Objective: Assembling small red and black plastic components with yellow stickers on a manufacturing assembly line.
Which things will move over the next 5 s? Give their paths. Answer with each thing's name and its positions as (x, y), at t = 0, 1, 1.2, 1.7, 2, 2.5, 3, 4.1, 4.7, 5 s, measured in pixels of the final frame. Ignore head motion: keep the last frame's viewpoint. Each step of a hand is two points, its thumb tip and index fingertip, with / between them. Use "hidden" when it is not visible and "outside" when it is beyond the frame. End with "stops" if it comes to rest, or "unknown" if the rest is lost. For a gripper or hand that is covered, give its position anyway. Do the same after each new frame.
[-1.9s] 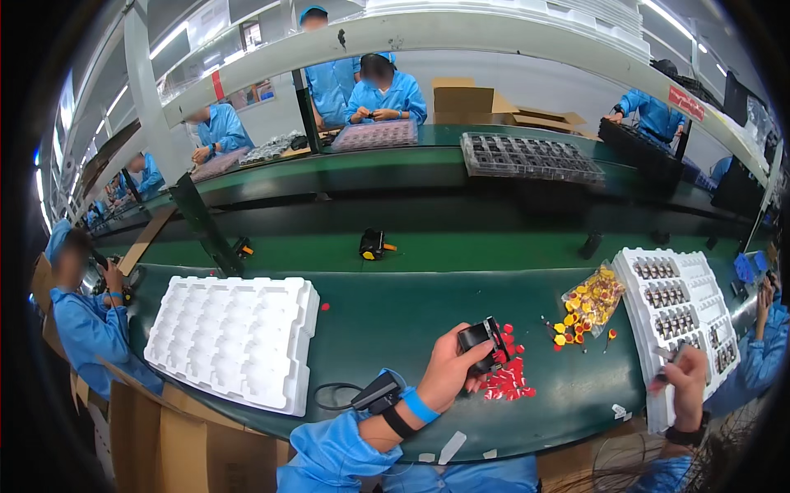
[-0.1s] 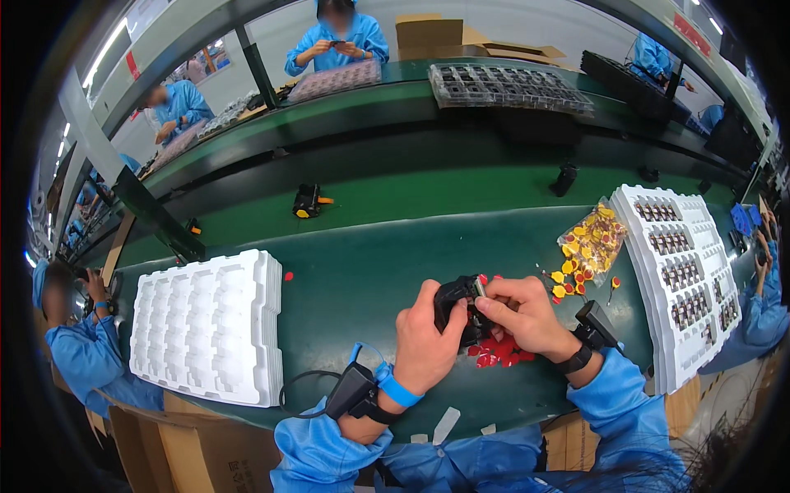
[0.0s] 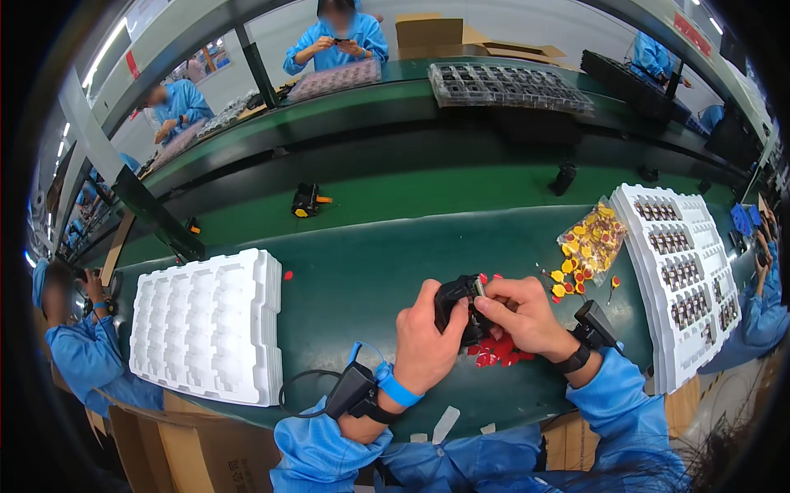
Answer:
black plastic housing: (459, 308) (473, 180) (459, 182) (450, 179) stops
yellow hexagonal sticker with wire: hidden hidden hidden (554, 276) (534, 289) (485, 317) (474, 309) (554, 230) stops
circuit board insert with ribbon cable: (479, 291) (487, 175) (480, 176) (463, 180) stops
left hand: (463, 301)/(450, 299) (472, 299)/(463, 301) (473, 304)/(467, 306) (480, 318)/(474, 323) (475, 317)/(469, 321) (478, 309)/(483, 325) (465, 315)/(469, 318) (499, 319)/(489, 314) (498, 283)/(497, 276) (509, 266)/(509, 259)
right hand: (478, 302)/(484, 312) (490, 186)/(500, 190) (465, 173)/(483, 186) (557, 288)/(567, 284) (553, 280)/(563, 276) (503, 311)/(491, 305) (488, 309)/(484, 323) (564, 233)/(562, 245) stops

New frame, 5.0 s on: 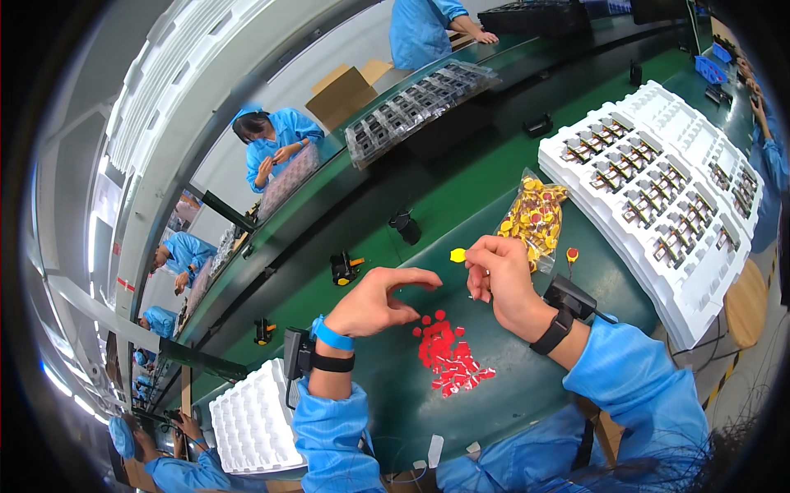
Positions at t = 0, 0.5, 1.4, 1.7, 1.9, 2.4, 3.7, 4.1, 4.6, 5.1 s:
black plastic housing: (405, 227) (405, 227) (384, 354) (388, 358) (384, 357) (372, 362) (403, 372) (410, 369) (407, 367) (398, 374)
yellow hexagonal sticker with wire: (458, 255) (455, 254) (395, 353) (401, 368) (401, 367) (399, 373) hidden hidden hidden hidden
circuit board insert with ribbon cable: hidden hidden hidden hidden hidden hidden (723, 254) (720, 236) (727, 231) (627, 318)
left hand: (427, 307)/(423, 302) (392, 247)/(385, 235) (437, 359)/(430, 347) (444, 368)/(437, 353) (444, 368)/(435, 351) (425, 365)/(429, 358) (405, 355)/(410, 350) (413, 351)/(415, 357) (411, 350)/(417, 349) (432, 350)/(435, 340)
right hand: (469, 254)/(471, 267) (467, 252)/(467, 266) (432, 338)/(433, 343) (438, 355)/(442, 352) (439, 353)/(444, 349) (427, 353)/(412, 321) (579, 335)/(580, 317) (725, 237)/(729, 229) (731, 234)/(738, 231) (634, 306)/(633, 313)

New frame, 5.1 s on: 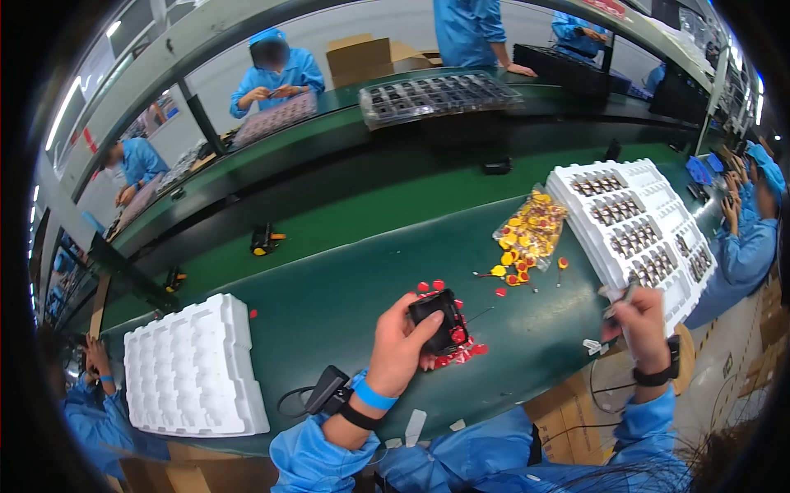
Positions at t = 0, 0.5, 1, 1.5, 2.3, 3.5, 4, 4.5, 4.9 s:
black plastic housing: (438, 322) (405, 321) (407, 317) (419, 321) (388, 197) (364, 204) stops
yellow hexagonal sticker with wire: hidden hidden hidden hidden (399, 210) (364, 217) stops
yellow hexagonal sticker with wire: hidden hidden hidden hidden (487, 277) hidden hidden (405, 316) (429, 311)
circuit board insert with ribbon cable: (618, 308) (429, 306) (429, 303) (436, 309) hidden (377, 200) stops
left hand: (440, 314)/(439, 306) (428, 311)/(414, 320) (429, 308)/(419, 311) (432, 320)/(431, 309) (406, 297)/(406, 294) (424, 325)/(423, 327) (416, 306)/(426, 315) (412, 323)/(400, 315) (422, 326)/(418, 315)
right hand: (615, 307)/(611, 314) (444, 323)/(469, 326) (439, 318)/(459, 330) (438, 321)/(455, 326) (409, 189)/(425, 194) (465, 301)/(465, 297) (443, 307)/(437, 304) (420, 322)/(419, 331) (428, 313)/(429, 325)

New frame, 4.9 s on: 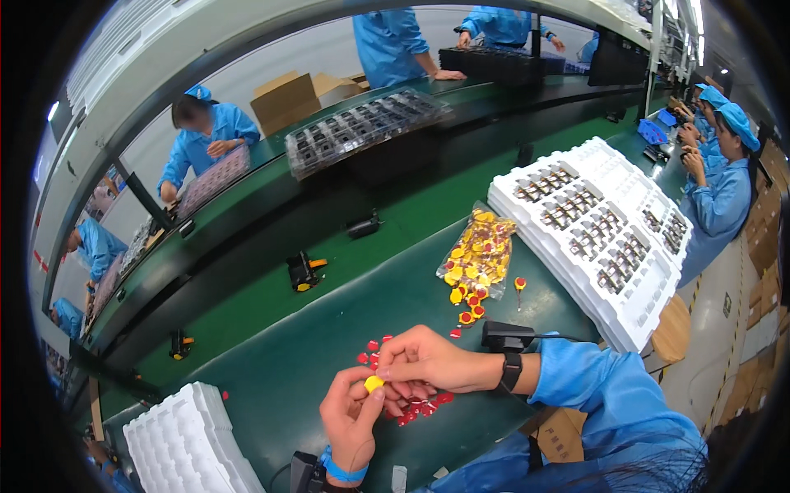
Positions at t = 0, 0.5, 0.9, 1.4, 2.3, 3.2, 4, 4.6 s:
black plastic housing: (363, 226) (363, 226) (363, 226) (363, 226) hidden (394, 363) (382, 362) (378, 373)
yellow hexagonal sticker with wire: (374, 385) (373, 372) (372, 377) (417, 290) (423, 277) (415, 280) (387, 379) (385, 394)
left hand: (380, 387)/(374, 376) (379, 386)/(384, 376) (382, 385)/(391, 382) (408, 375)/(401, 371) (345, 230)/(328, 234) (404, 378)/(404, 371) (404, 383)/(400, 372) (383, 389)/(389, 382)
right hand: (382, 375)/(387, 385) (396, 360)/(397, 372) (395, 363)/(397, 374) (426, 283)/(430, 297) (420, 281)/(417, 292) (424, 283)/(419, 291) (406, 370)/(412, 367) (392, 383)/(369, 348)

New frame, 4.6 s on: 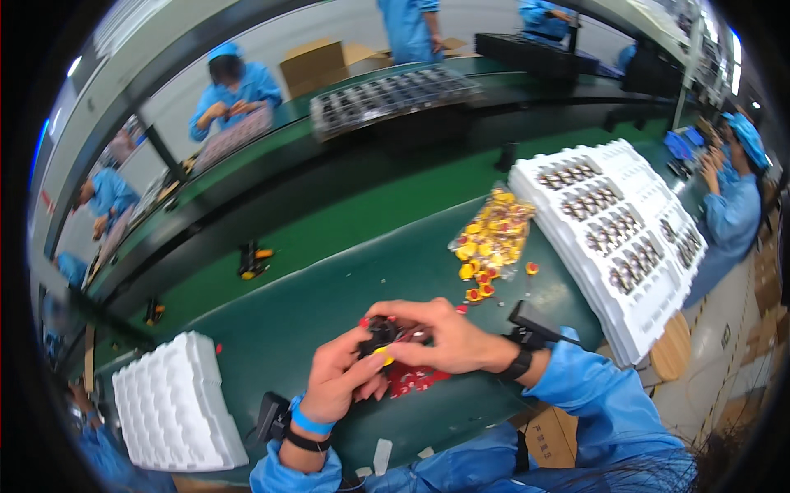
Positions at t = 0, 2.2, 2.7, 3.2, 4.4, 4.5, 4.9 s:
black plastic housing: (380, 335) (370, 336) (384, 344) (367, 349) (348, 320) (350, 258) (343, 224)
yellow hexagonal sticker with wire: (384, 356) hidden hidden hidden hidden hidden (347, 236)
circuit board insert with ribbon cable: hidden (622, 280) (472, 351) (383, 332) (373, 300) (379, 242) (354, 236)
left hand: (382, 355)/(389, 348) (368, 326)/(373, 324) (391, 331)/(388, 337) (389, 329)/(378, 338) (379, 327)/(369, 326) (366, 320)/(356, 321) (373, 324)/(366, 323)
right hand: (391, 350)/(373, 312) (623, 279)/(628, 278) (500, 342)/(506, 343) (410, 337)/(423, 337) (393, 303)/(407, 307) (386, 247)/(402, 256) (366, 203)/(386, 211)

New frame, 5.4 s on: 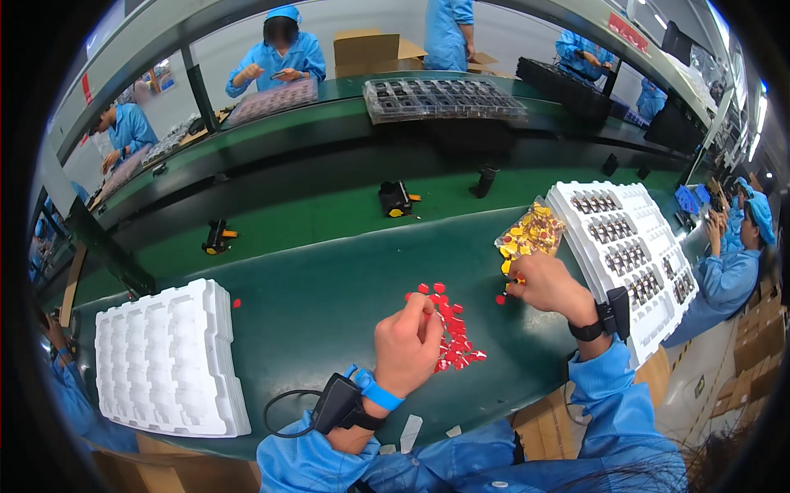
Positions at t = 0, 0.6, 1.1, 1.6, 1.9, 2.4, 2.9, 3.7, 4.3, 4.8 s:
black plastic housing: (484, 181) (484, 181) (484, 181) (484, 181) (484, 181) (484, 181) (484, 181) (418, 237) (421, 309) (426, 312)
yellow hexagonal sticker with wire: (507, 267) (505, 266) (444, 310) (444, 304) (444, 305) (471, 257) (473, 249) (476, 241) (437, 327) (441, 326)
left hand: (435, 312)/(430, 317) (438, 315)/(433, 319) (440, 311)/(439, 321) (439, 314)/(444, 317) (436, 318)/(437, 319) (442, 351)/(436, 343) (445, 302)/(426, 307) (444, 253)/(432, 249) (440, 334)/(432, 322) (447, 337)/(439, 327)
right hand: (514, 285)/(519, 277) (506, 255)/(510, 251) (452, 319)/(455, 309) (455, 300)/(453, 314) (456, 295)/(462, 310) (480, 251)/(486, 269) (481, 246)/(482, 265) (481, 249)/(477, 257) (449, 325)/(450, 325) (453, 322)/(456, 320)

